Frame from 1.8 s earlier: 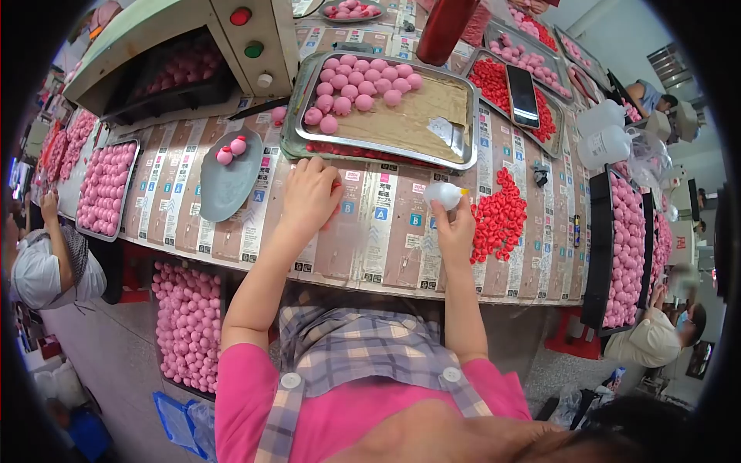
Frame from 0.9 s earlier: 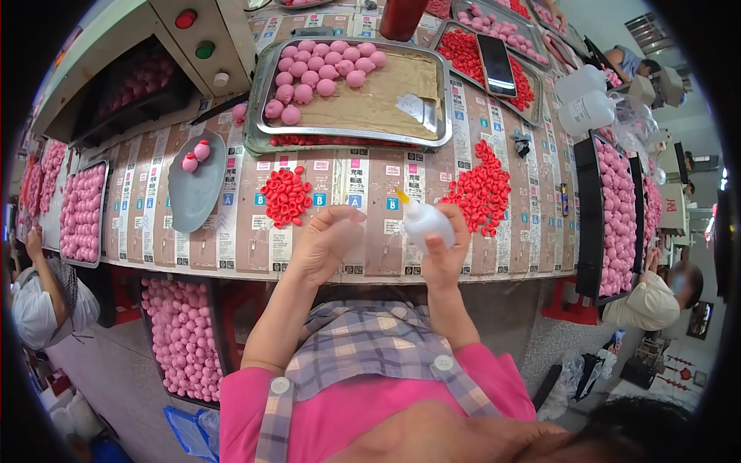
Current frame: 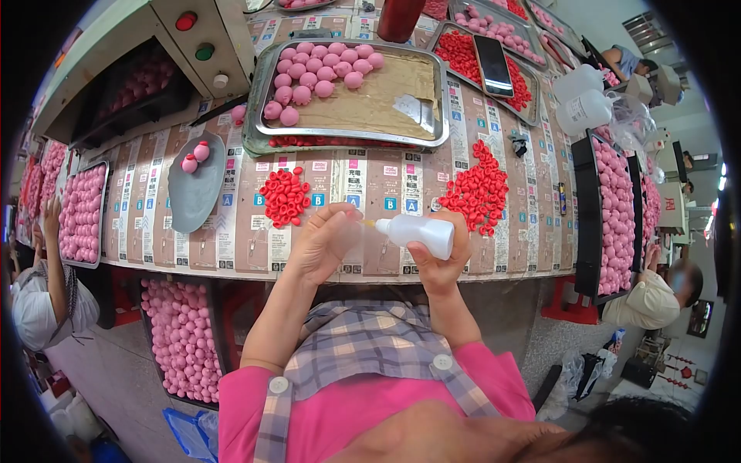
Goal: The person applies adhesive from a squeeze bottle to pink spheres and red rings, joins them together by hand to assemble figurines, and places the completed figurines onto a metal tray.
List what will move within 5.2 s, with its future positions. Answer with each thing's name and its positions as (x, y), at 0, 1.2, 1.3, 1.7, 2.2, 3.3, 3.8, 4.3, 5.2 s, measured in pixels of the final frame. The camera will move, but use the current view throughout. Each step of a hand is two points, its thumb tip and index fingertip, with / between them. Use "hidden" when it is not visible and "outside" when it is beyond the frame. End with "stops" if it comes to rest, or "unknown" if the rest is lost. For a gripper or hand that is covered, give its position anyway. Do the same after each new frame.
white squeeze glue bottle with yellow tip: (419, 234) (398, 172) (392, 172) stops
pink sphere: (353, 80) (353, 80) (353, 80) (353, 80) (408, 83) (382, 232) (376, 230) (361, 215) (341, 202)
small red ring: (354, 215) (312, 200) (310, 198) (308, 197) (318, 196) (372, 226) (372, 219) (357, 203) (341, 188)
small red ring: hidden hidden hidden hidden hidden hidden hidden (438, 199) (352, 217)
left hand: (340, 215)/(347, 208) (301, 202)/(305, 190) (299, 202)/(303, 189) (297, 200)/(302, 187) (311, 203)/(313, 187) (371, 234)/(371, 216) (379, 244)/(370, 215) (370, 229)/(359, 198) (339, 207)/(336, 185)
right hand: (401, 245)/(426, 221) (388, 185)/(395, 167) (384, 186)/(392, 168) (411, 112)/(410, 100) (408, 89)/(406, 61) (376, 240)/(382, 220) (407, 227)/(410, 218) (435, 208)/(439, 201) (385, 186)/(401, 155)

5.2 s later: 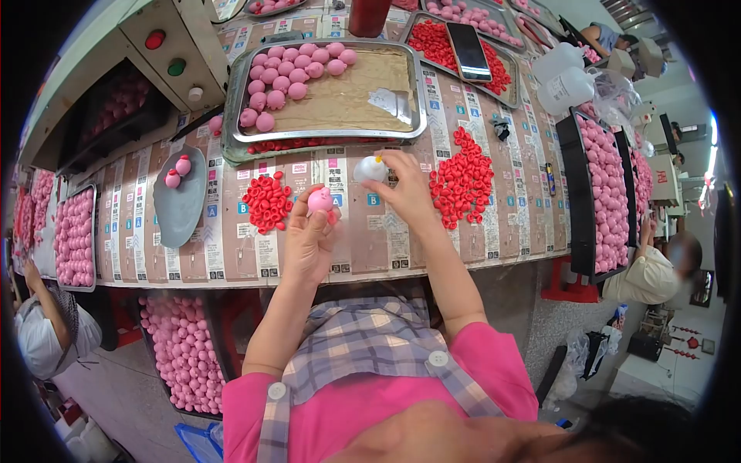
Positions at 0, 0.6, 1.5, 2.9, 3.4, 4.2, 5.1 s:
white squeeze glue bottle with yellow tip: (370, 170) (420, 213) (396, 224) (381, 179) stops
pink sphere: (321, 203) (318, 200) (317, 200) (342, 211) (350, 225) (358, 242) (165, 184)
small red ring: (320, 189) (318, 188) (316, 186) hidden (344, 213) hidden hidden
small red ring: (333, 216) (333, 211) (332, 211) (354, 224) (362, 221) hidden hidden
left hand: (318, 208)/(315, 187) (316, 203)/(315, 182) (316, 205)/(315, 185) (342, 214)/(345, 194) (358, 236)/(342, 209) (365, 257)/(354, 224) (188, 191)/(172, 180)
right hand: (365, 182)/(378, 149) (405, 227)/(427, 203) (379, 236)/(403, 213) (354, 238)/(360, 219) (371, 225)/(371, 214) (374, 241)/(350, 219) (354, 233)/(365, 190)

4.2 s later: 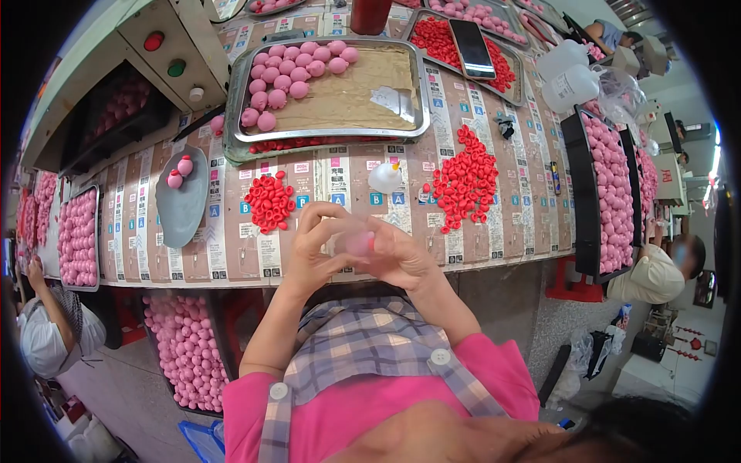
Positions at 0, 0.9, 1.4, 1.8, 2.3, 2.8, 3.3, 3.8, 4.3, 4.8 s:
white squeeze glue bottle with yellow tip: (384, 177) (384, 177) (384, 177) (384, 179) (408, 183) (426, 207) (431, 229) (411, 229) (413, 229) (414, 172)
pink sphere: (360, 243) (166, 185) (182, 181) stops
small red ring: hidden hidden hidden hidden hidden (334, 205) (352, 217) (348, 217) (349, 217) (332, 209)
left hand: (367, 257)/(356, 225) (189, 192)/(174, 181) (195, 179)/(185, 158) (269, 175)/(267, 168) (283, 171)/(279, 164) (317, 211)/(325, 200) (338, 224)/(342, 207) (339, 224)/(343, 207) (339, 224)/(343, 208) (324, 217)/(327, 201)
right hand: (375, 242)/(352, 220) (356, 234)/(367, 190) (370, 228)/(375, 199) (378, 190)/(394, 163) (396, 190)/(405, 171) (425, 222)/(431, 197) (424, 242)/(443, 213) (396, 240)/(419, 216) (397, 238)/(422, 215) (408, 185)/(410, 169)

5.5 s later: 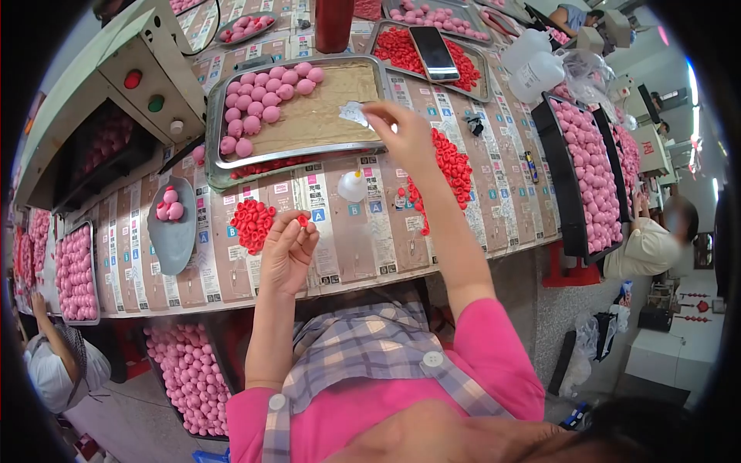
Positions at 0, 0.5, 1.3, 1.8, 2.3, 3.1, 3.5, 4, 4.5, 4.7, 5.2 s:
pink sphere: (316, 75) (335, 72) (365, 225) (352, 232) (347, 237) (334, 232) (321, 226) (311, 224) (334, 229) (329, 224) (323, 221)
small red ring: (303, 220) (290, 224) (326, 229) (328, 231) (335, 233) (326, 224) (315, 216) hidden hidden hidden hidden
small red ring: hidden hidden hidden hidden hidden hidden (397, 192) (378, 250) (348, 236) (343, 235) (329, 232)
left hand: (292, 223)/(295, 213) (284, 233)/(285, 218) (322, 236)/(323, 221) (327, 239)/(325, 224) (332, 245)/(330, 230) (340, 247)/(327, 224) (325, 237)/(317, 212) (316, 233)/(306, 209) (331, 236)/(327, 213) (332, 234)/(329, 214) (318, 226)/(321, 212)
right hand: (371, 120)/(367, 111) (334, 74)/(334, 62) (382, 221)/(358, 208) (352, 246)/(350, 214) (351, 248)/(346, 222) (395, 205)/(398, 198) (404, 192)/(404, 186) (387, 247)/(387, 236) (353, 246)/(357, 231) (342, 247)/(346, 232) (342, 242)/(344, 219)

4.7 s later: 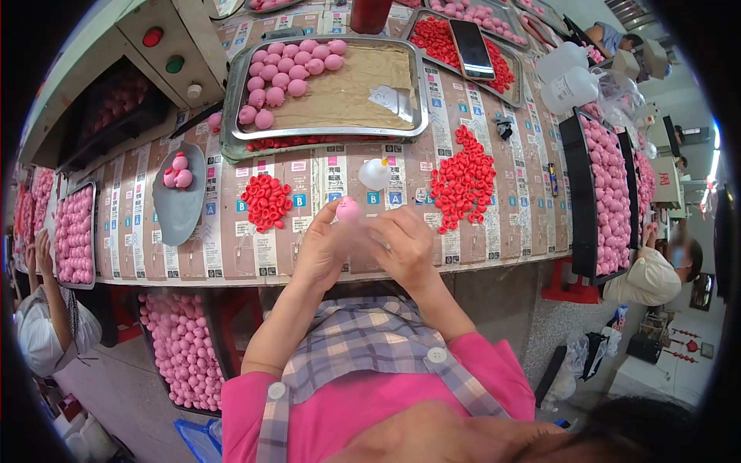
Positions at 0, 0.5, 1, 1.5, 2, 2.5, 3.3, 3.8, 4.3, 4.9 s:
white squeeze glue bottle with yellow tip: (374, 174) (374, 174) (395, 180) (413, 222) (397, 223) (397, 223) (395, 176) stops
pink sphere: (347, 211) (341, 206) (320, 200) (319, 197) (320, 197) (318, 198) (323, 198) (347, 206) (353, 219) (365, 224)
small red ring: (362, 225) (348, 220) (335, 215) (334, 210) (334, 210) (333, 211) (336, 213) (360, 221) (366, 217) hidden
left hand: (350, 222)/(349, 200) (337, 212)/(341, 197) (319, 211)/(319, 193) (320, 207)/(315, 188) (323, 208)/(316, 189) (322, 209)/(313, 189) (324, 208)/(320, 190) (347, 216)/(346, 197) (357, 234)/(345, 205) (358, 239)/(353, 208)
right hand: (360, 238)/(367, 223) (360, 233)/(367, 209) (380, 191)/(390, 164) (399, 236)/(422, 210) (378, 235)/(404, 213) (378, 233)/(404, 213) (393, 185)/(409, 165) (357, 233)/(365, 214) (378, 221)/(373, 208) (382, 220)/(361, 204)

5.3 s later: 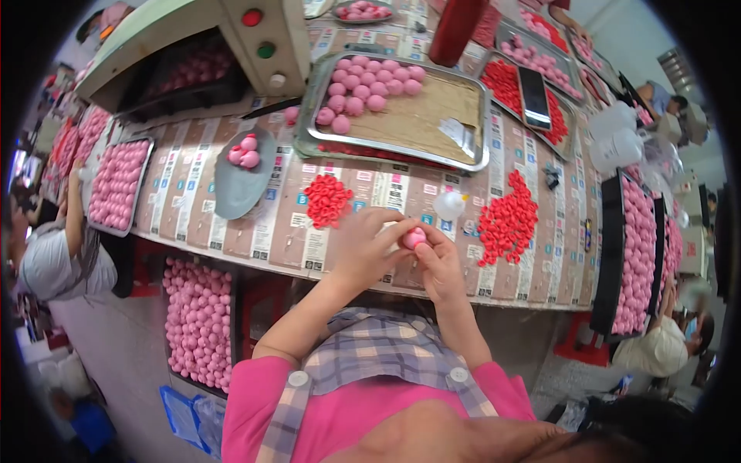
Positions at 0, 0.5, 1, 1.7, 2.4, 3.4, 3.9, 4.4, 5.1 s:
white squeeze glue bottle with yellow tip: (449, 205) (449, 205) (449, 205) (450, 205) (419, 245) (476, 257) (462, 253) (461, 251) (453, 198)
pink sphere: (413, 237) (330, 201) (260, 146) stops
left hand: (405, 250)/(415, 222) (345, 211)/(336, 191) (265, 158)/(257, 139) (343, 186)/(341, 184) (408, 223)/(415, 219) (391, 227)/(400, 221) (390, 225)/(400, 220) (391, 229)/(398, 225) (378, 221)/(386, 213)
right hand: (418, 244)/(411, 221) (416, 238)/(409, 206) (433, 241)/(426, 227) (451, 219)/(470, 195) (414, 258)/(416, 230) (470, 265)/(488, 247) (448, 259)/(471, 243) (448, 257)/(471, 241) (444, 209)/(454, 195)

